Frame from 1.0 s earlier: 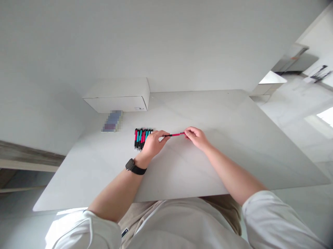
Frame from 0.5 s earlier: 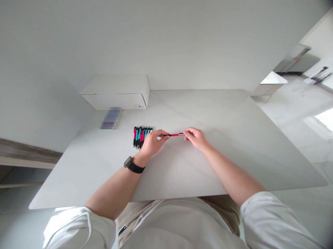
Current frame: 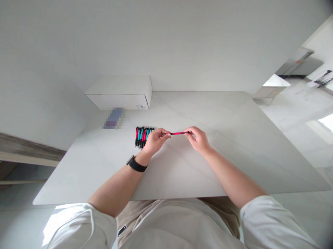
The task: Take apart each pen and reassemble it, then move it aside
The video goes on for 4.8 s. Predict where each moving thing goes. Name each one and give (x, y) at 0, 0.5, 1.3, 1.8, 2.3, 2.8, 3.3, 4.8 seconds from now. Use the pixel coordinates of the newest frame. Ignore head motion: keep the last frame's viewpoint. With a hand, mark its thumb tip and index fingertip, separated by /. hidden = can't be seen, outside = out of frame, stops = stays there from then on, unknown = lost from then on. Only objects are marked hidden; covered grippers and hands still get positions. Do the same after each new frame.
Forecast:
red pen barrel: (181, 133) (179, 133) (180, 133) (180, 133) (181, 134) (180, 135) (184, 130) (193, 130)
black pen grip section: (170, 133) (169, 135) (169, 134) (169, 133) (169, 134) (167, 138) (165, 138) (163, 137)
right hand: (186, 134)/(185, 133) (186, 132)/(185, 135) (185, 134)/(184, 135) (185, 135)/(184, 130) (185, 133)/(184, 135) (184, 135)/(183, 134) (190, 130)/(189, 126) (197, 129)/(194, 126)

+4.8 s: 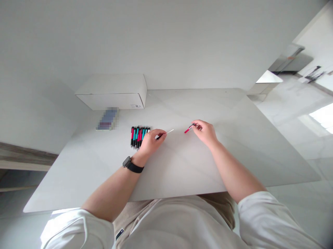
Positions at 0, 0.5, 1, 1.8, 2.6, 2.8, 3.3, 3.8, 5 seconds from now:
white ink refill: (168, 132) (168, 132) (168, 132) (168, 133) (168, 133) (168, 134) (172, 136) (173, 136) (177, 132)
left hand: (165, 135)/(166, 135) (165, 135)/(166, 135) (166, 135)/(166, 135) (166, 135)/(167, 136) (166, 135)/(167, 136) (167, 136)/(168, 136) (171, 139)/(172, 138) (171, 140)/(172, 138) (167, 137)/(168, 136)
right hand: (194, 126)/(191, 124) (196, 124)/(195, 119) (193, 128)/(191, 126) (189, 134)/(187, 130) (189, 134)/(186, 131) (189, 132)/(187, 130) (179, 138)/(177, 138) (181, 137)/(178, 138) (186, 129)/(186, 130)

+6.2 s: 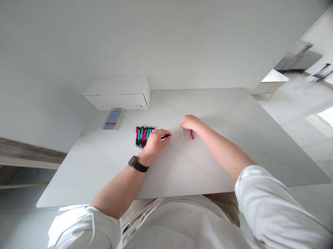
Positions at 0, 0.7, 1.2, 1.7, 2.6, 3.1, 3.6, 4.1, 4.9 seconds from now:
black pen grip section: (165, 137) (166, 137) (167, 137) (160, 132) (165, 135) (171, 138) (174, 133) stops
small metal spring: hidden hidden (174, 136) (180, 128) (177, 134) stops
silver pen tip cone: (161, 139) (161, 139) (163, 139) (162, 139) (160, 138) (166, 139) (169, 133) stops
left hand: (170, 137)/(171, 136) (170, 137)/(172, 136) (173, 137)/(173, 137) (165, 131)/(161, 129) (170, 137)/(167, 130) (176, 142)/(174, 129) (169, 134)/(169, 133) stops
right hand: (181, 128)/(185, 127) (181, 133)/(179, 132) (174, 136)/(176, 138) (182, 128)/(181, 129) (180, 130)/(180, 131) (175, 137)/(176, 139) (179, 132)/(180, 135) (179, 134)/(179, 131) (178, 136)/(177, 134)

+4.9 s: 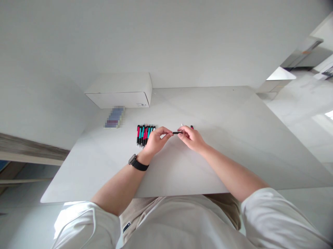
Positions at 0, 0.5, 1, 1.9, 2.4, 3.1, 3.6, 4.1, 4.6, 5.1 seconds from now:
black pen grip section: (177, 133) (179, 131) (181, 129) (179, 126) (171, 132) stops
silver pen tip cone: (172, 133) (171, 133) (165, 132) (166, 132) (166, 132) (166, 132) (166, 132) (166, 132) (166, 130) (165, 129)
left hand: (172, 134)/(171, 134) (171, 133)/(170, 132) (164, 134)/(167, 134) (159, 129)/(161, 120) (159, 129)/(160, 119) (177, 148)/(179, 149) (179, 152)/(182, 152) (180, 148)/(179, 147) (166, 134)/(168, 129) (164, 129)/(166, 129)
right hand: (179, 135)/(179, 133) (183, 132)/(181, 131) (186, 129)/(183, 127) (183, 125)/(183, 122) (171, 132)/(171, 130) (185, 133)/(183, 132) (186, 154)/(184, 154) (186, 155)/(185, 154) (189, 138)/(186, 138) (174, 132)/(168, 134)

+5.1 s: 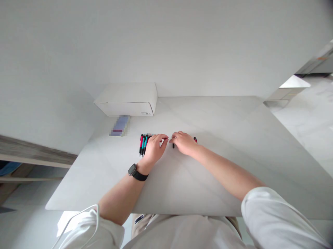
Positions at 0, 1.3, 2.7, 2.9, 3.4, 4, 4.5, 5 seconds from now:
black pen grip section: (173, 145) (181, 146) (180, 145) (180, 146) (180, 146) (175, 140) (176, 142) (177, 143)
silver pen tip cone: (168, 140) (175, 147) (174, 145) (174, 145) (175, 146) (170, 142) stops
left hand: (167, 140)/(168, 139) (175, 147)/(175, 146) (175, 146)/(174, 145) (175, 147)/(174, 145) (175, 147)/(175, 146) (171, 143)/(171, 141) (172, 144)/(173, 141) (173, 145)/(174, 142)
right hand: (177, 143)/(171, 144) (184, 148)/(182, 147) (184, 149)/(183, 142) (185, 148)/(183, 145) (184, 148)/(182, 145) (183, 144)/(182, 141) (186, 141)/(185, 140) (186, 141)/(185, 140)

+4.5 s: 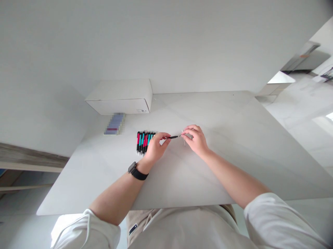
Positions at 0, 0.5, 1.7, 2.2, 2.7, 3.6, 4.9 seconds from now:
white ink refill: (184, 138) (184, 138) (184, 138) (182, 137) (178, 147) (187, 130) (183, 141)
silver pen tip cone: (169, 138) (170, 138) (171, 141) (170, 140) (168, 138) (169, 139) (172, 144)
left hand: (169, 140)/(170, 137) (170, 140)/(172, 138) (173, 142)/(175, 139) (171, 141)/(173, 138) (170, 139)/(171, 136) (170, 140)/(172, 138) (174, 145)/(176, 143)
right hand: (183, 135)/(182, 135) (184, 135)/(182, 135) (182, 138)/(180, 138) (183, 140)/(181, 133) (183, 146)/(180, 146) (191, 129)/(190, 130) (197, 130)/(195, 126)

